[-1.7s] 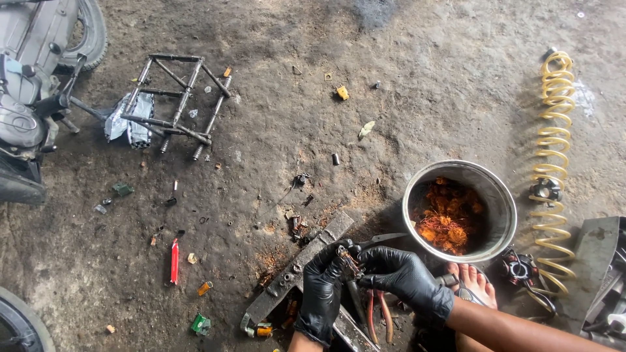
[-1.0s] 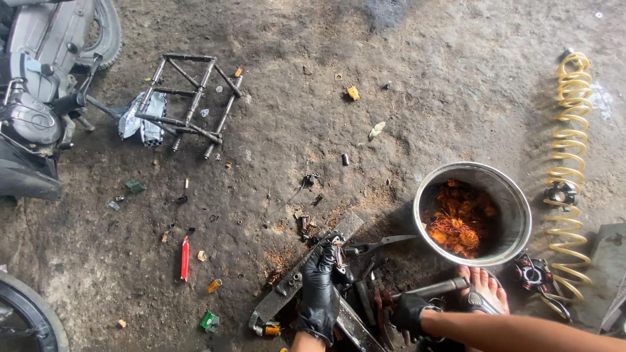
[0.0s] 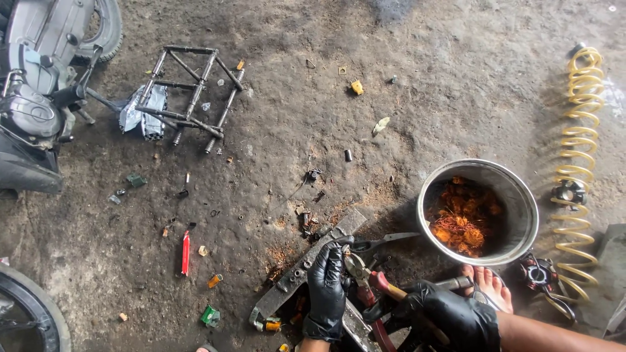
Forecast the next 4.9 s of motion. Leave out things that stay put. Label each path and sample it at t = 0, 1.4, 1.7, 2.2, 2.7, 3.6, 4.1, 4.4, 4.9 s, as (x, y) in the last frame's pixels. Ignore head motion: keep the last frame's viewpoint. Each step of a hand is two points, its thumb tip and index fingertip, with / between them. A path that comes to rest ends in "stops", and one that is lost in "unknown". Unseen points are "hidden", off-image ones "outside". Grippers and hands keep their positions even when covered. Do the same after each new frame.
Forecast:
red-handled cutting pliers: (375, 286) (386, 293) (382, 290) (383, 296) (390, 297) (393, 303) (395, 299) (394, 301) (397, 289)
small copper-wound motor part: (345, 252) (353, 257) (350, 258) (358, 260) (359, 261) (367, 263) stops
left hand: (336, 250)/(350, 241) (344, 259)/(351, 244) (341, 253)/(355, 247) (348, 258)/(359, 252) (351, 258)/(363, 253) (361, 263)/(371, 254) (359, 262)/(367, 250) (357, 263)/(367, 254) (358, 265)/(366, 262)
right hand: (443, 306)/(452, 281) (389, 312)/(386, 317) (428, 300)/(440, 281) (421, 328)/(404, 323) (445, 297)/(461, 267) (405, 314)/(400, 321) (390, 299)/(390, 320) (403, 318)/(391, 324) (411, 304)/(401, 303)

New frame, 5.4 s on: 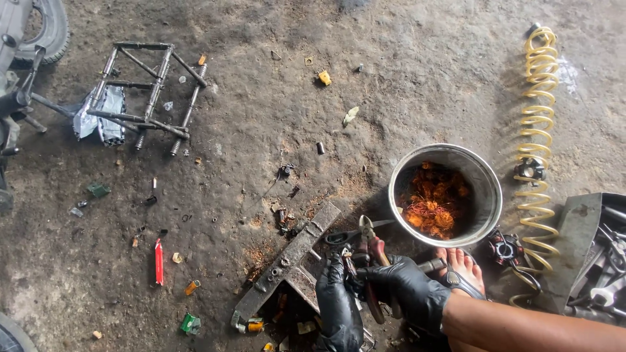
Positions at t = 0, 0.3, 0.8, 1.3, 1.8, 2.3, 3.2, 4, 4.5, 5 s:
red-handled cutting pliers: (373, 252) (379, 251) (378, 247) (375, 244) (372, 237) (371, 237) (372, 238) (379, 239) (349, 225) (367, 224)
small copper-wound motor part: (348, 262) (354, 260) (358, 264) (353, 267) (348, 253) (350, 254) (347, 252) (312, 248) (315, 250) (346, 252)
left hand: (334, 256)/(351, 250) (340, 258)/(338, 247) (352, 261)/(350, 254) (347, 263)/(346, 251) (340, 255)/(337, 245) (338, 255)/(336, 244) (330, 248)/(338, 243) (307, 244)/(304, 242) (294, 248)/(291, 243) (341, 260)/(336, 250)
right hand: (361, 272)/(371, 288) (368, 263)/(377, 286) (363, 273)/(372, 282) (360, 274)/(370, 281) (359, 266)/(371, 277) (364, 262)/(368, 270) (367, 264)/(374, 271) (369, 268)/(377, 267) (342, 257)/(346, 256) (351, 254)/(356, 253)

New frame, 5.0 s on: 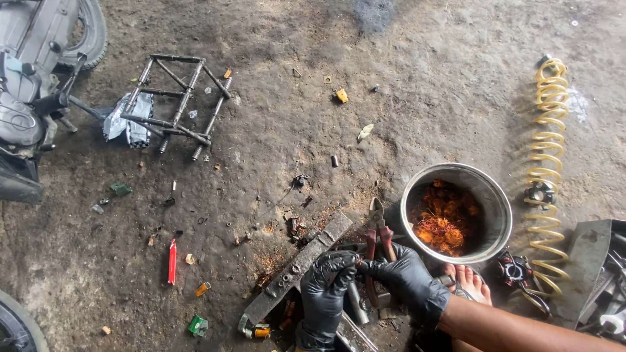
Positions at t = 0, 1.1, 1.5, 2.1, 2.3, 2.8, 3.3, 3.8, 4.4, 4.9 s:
red-handled cutting pliers: (379, 237) (393, 243) (404, 243) (499, 209) (540, 200) (427, 249) (394, 221) (404, 243) (404, 261) (406, 269)
small copper-wound motor part: (358, 263) (372, 272) (382, 268) (384, 245) (409, 228) hidden hidden hidden hidden hidden
left hand: (354, 270)/(350, 260) (375, 275)/(372, 260) (378, 274)/(377, 259) (383, 250)/(382, 244) (402, 236)/(397, 221) (314, 235)/(316, 226) (378, 309)/(380, 311) (354, 281)/(356, 281) (360, 264)/(360, 258) (244, 281)/(242, 274)
right hand: (363, 265)/(368, 265) (380, 271)/(384, 267) (393, 271)/(394, 270) (472, 224)/(462, 225) (509, 210)/(495, 209) (420, 261)/(417, 270) (405, 234)/(392, 232) (401, 257)/(405, 264) (401, 269)/(414, 283) (416, 290)/(411, 287)

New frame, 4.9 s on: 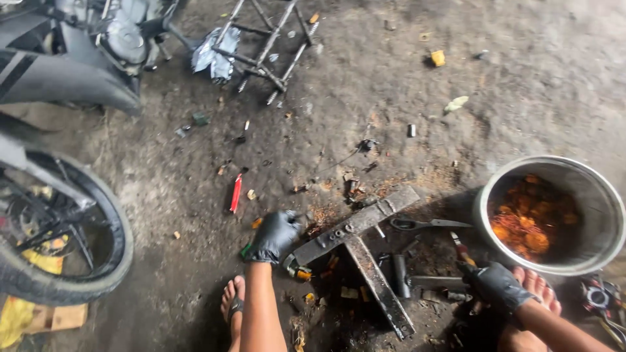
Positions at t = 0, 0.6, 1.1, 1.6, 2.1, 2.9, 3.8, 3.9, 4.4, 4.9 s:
red-handled cutting pliers: (463, 253) (456, 246) (470, 248) (459, 249) (460, 246) (471, 241) (463, 241) (461, 239) (463, 239) (466, 229)
small cylindrical motor rotor: hidden hidden hidden hidden hidden hidden (420, 245) (411, 237) (376, 221) hidden
left hand: (303, 220)/(302, 215) (428, 291)/(432, 289) (342, 212)/(340, 207) (259, 222)/(256, 216) (307, 200)/(294, 185) (463, 303)/(466, 287) (415, 248)/(415, 238) (406, 242)/(404, 230) (385, 222)/(380, 210) (424, 263)/(419, 258)
right hand: (468, 275)/(462, 271) (462, 267)/(466, 264) (465, 252)/(478, 272) (465, 264)/(473, 276) (463, 258)/(467, 261) (459, 247)/(472, 256) (472, 257)/(452, 239) (475, 256)/(453, 239) (479, 261)/(462, 240) (466, 260)/(458, 251)

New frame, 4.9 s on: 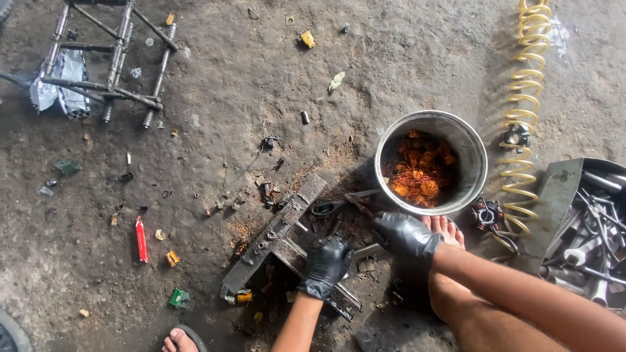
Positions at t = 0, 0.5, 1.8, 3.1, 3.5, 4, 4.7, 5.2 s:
metal hammer: (364, 252) (372, 264) (369, 224) (363, 229) (356, 231) (328, 223) (316, 211) (313, 213)
small cylindrical motor rotor: hidden hidden (267, 210) (286, 210) (289, 208) (286, 207) hidden hidden
left hand: (347, 247)/(342, 243) (334, 230)/(334, 235) (272, 213)/(267, 202) (289, 211)/(287, 202) (290, 209)/(285, 200) (288, 212)/(290, 201) (288, 211)/(291, 204) (290, 214)/(291, 208)
right hand: (378, 235)/(370, 228) (403, 246)/(415, 235) (371, 251)/(370, 235) (371, 256)/(373, 245) (366, 258)/(361, 240) (349, 251)/(348, 238) (328, 233)/(323, 219) (332, 234)/(328, 229)

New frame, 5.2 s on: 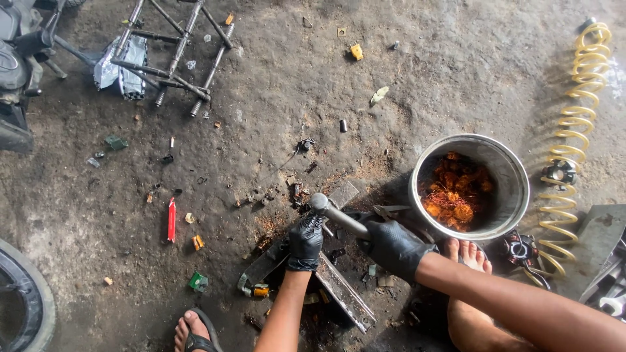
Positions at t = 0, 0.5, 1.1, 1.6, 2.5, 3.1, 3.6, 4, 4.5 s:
metal hammer: (339, 216) (338, 212) (354, 214) (340, 220) (339, 222) (339, 218) (334, 221) stops
left hand: (320, 213)/(322, 208) (320, 215)/(322, 210) (314, 216)/(313, 207) (319, 219)/(316, 214) (315, 220)/(318, 220) (313, 220)/(309, 213) stops
right hand: (360, 238)/(356, 233) (358, 238)/(348, 218) (365, 246)/(369, 242) (360, 245)/(364, 245) (358, 245)/(360, 239) (360, 244)/(362, 237) (356, 246)/(361, 242) stops

